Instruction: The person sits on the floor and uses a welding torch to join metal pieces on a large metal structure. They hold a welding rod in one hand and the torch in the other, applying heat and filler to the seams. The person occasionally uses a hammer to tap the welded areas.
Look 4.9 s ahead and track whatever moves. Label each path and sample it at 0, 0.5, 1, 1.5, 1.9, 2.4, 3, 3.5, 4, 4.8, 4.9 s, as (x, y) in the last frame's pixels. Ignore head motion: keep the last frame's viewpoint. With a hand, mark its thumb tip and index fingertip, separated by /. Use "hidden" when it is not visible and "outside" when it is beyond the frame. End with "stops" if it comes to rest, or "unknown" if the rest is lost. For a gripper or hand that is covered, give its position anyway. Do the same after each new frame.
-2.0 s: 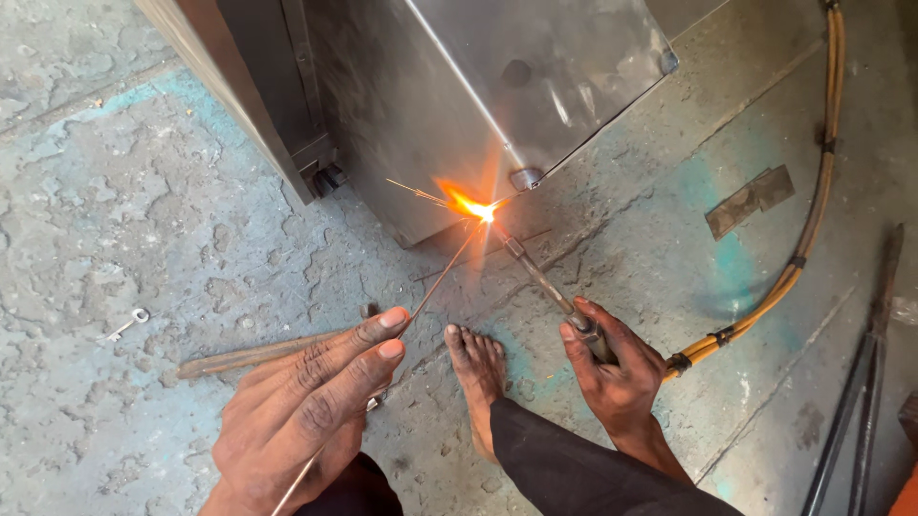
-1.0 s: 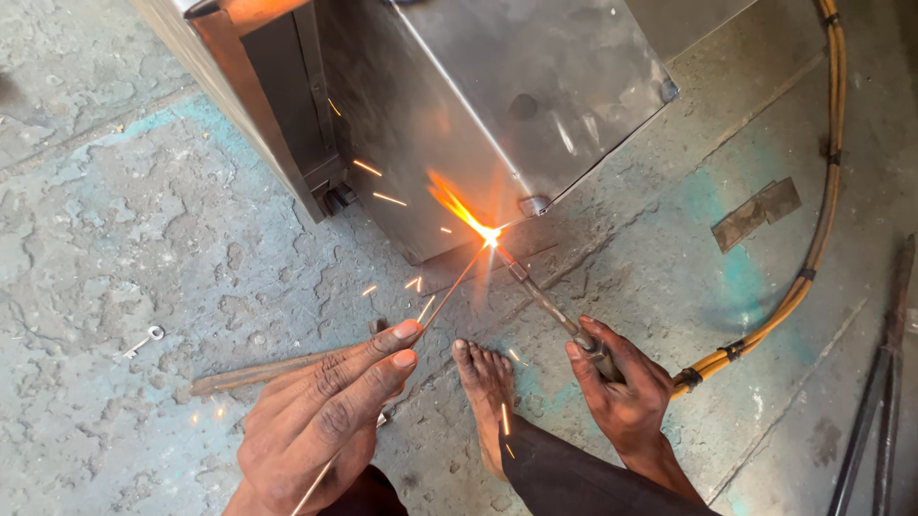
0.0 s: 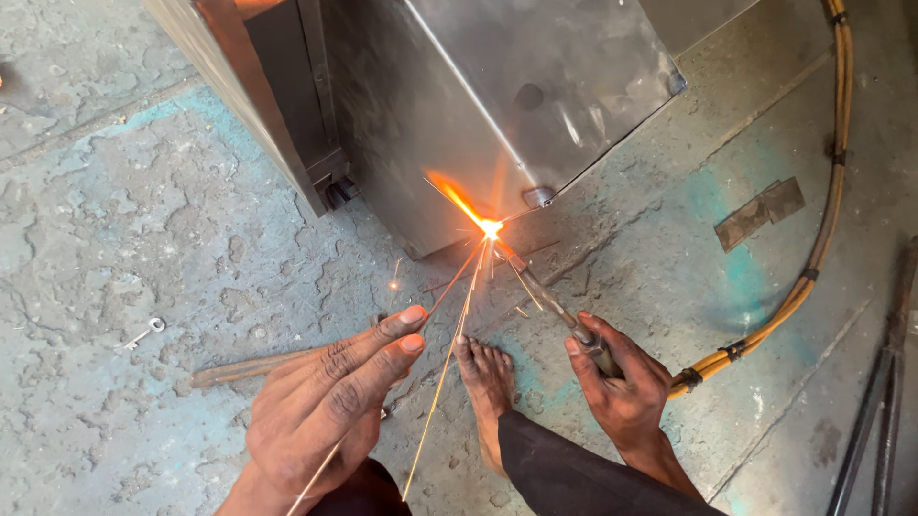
gas welding torch: (569, 321) (570, 323) (577, 326) (572, 330) (573, 329) (581, 339) (792, 187) (659, 174) (652, 174) (663, 180) (663, 179)
thin copper-colored filler rod: (390, 371) (389, 370) (385, 366) (402, 378) (408, 379) (378, 404) outside outside outside outside outside
left hand: (399, 361)/(408, 339) (402, 364)/(397, 349) (382, 373)/(380, 355) (415, 370)/(413, 348) (411, 369)/(416, 350) (370, 407)/(366, 392) (341, 479)/(342, 446) (589, 416)/(569, 387) (566, 359)/(530, 332) (581, 330)/(564, 300) (574, 325)/(561, 290)
right hand: (572, 343)/(589, 313) (576, 346)/(594, 317) (579, 348)/(597, 321) (572, 350)/(590, 322) (573, 347)/(591, 320) (585, 361)/(603, 332) (798, 245)/(785, 224) (697, 211)/(678, 189) (694, 217)/(678, 200) (712, 223)/(683, 202) (712, 223)/(688, 205)

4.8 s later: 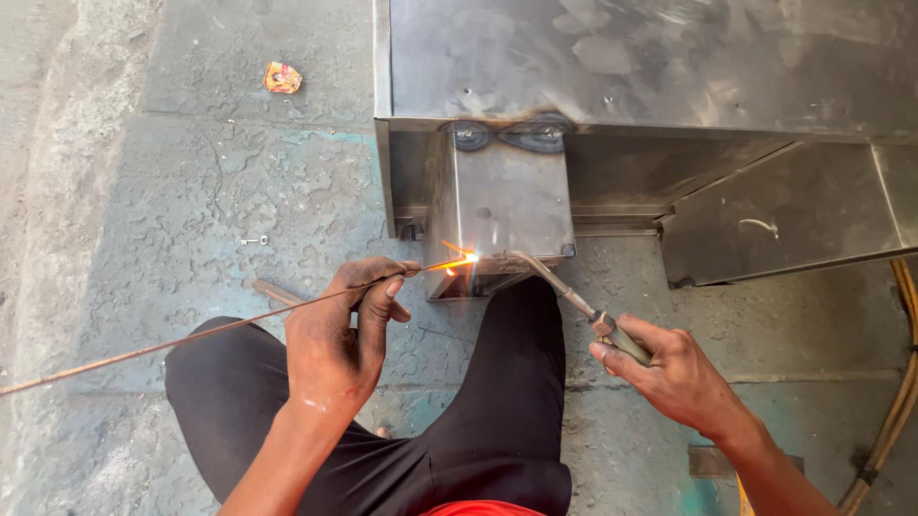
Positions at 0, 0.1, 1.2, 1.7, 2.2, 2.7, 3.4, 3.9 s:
gas welding torch: (587, 308) (585, 306) (581, 304) (581, 306) (583, 308) (584, 308) (588, 323) (571, 336)
thin copper-colored filler rod: (237, 324) (240, 320) (234, 331) (233, 333) (232, 334) (230, 335) (210, 345) (210, 366)
left hand: (393, 280)/(400, 268) (395, 279)/(403, 265) (385, 282)/(392, 265) (383, 284)/(393, 269) (384, 286)/(390, 266) (382, 285)/(390, 267) (378, 287)/(390, 267) (347, 295)/(343, 283)
right hand: (596, 352)/(600, 336) (595, 351)/(600, 338) (591, 348)/(594, 333) (586, 351)/(595, 340) (589, 354)/(599, 341) (590, 353)/(600, 345) (590, 369)/(597, 353) (572, 380)/(581, 363)

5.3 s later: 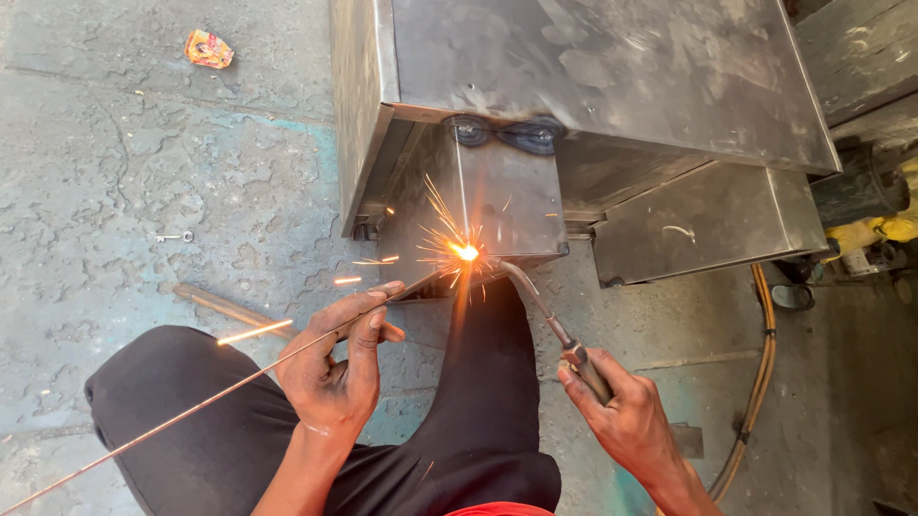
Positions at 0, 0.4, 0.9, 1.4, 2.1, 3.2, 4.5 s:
gas welding torch: (562, 337) (562, 338) (562, 338) (564, 340) (622, 309) (593, 247) (566, 267)
thin copper-colored filler rod: (241, 383) (240, 382) (240, 384) (243, 387) (211, 343) (614, 297) (552, 324)
left hand: (375, 305)/(373, 294) (375, 306)/(374, 293) (379, 304)/(381, 292) (383, 305)/(385, 294) (250, 299)/(251, 281) (641, 264)/(617, 247) (556, 296)/(551, 291)
right hand: (565, 376)/(571, 361) (564, 377)/(570, 362) (564, 378)/(570, 362) (565, 378)/(569, 364) (618, 348)/(625, 332) (597, 271)/(601, 262) (572, 286)/(572, 269)

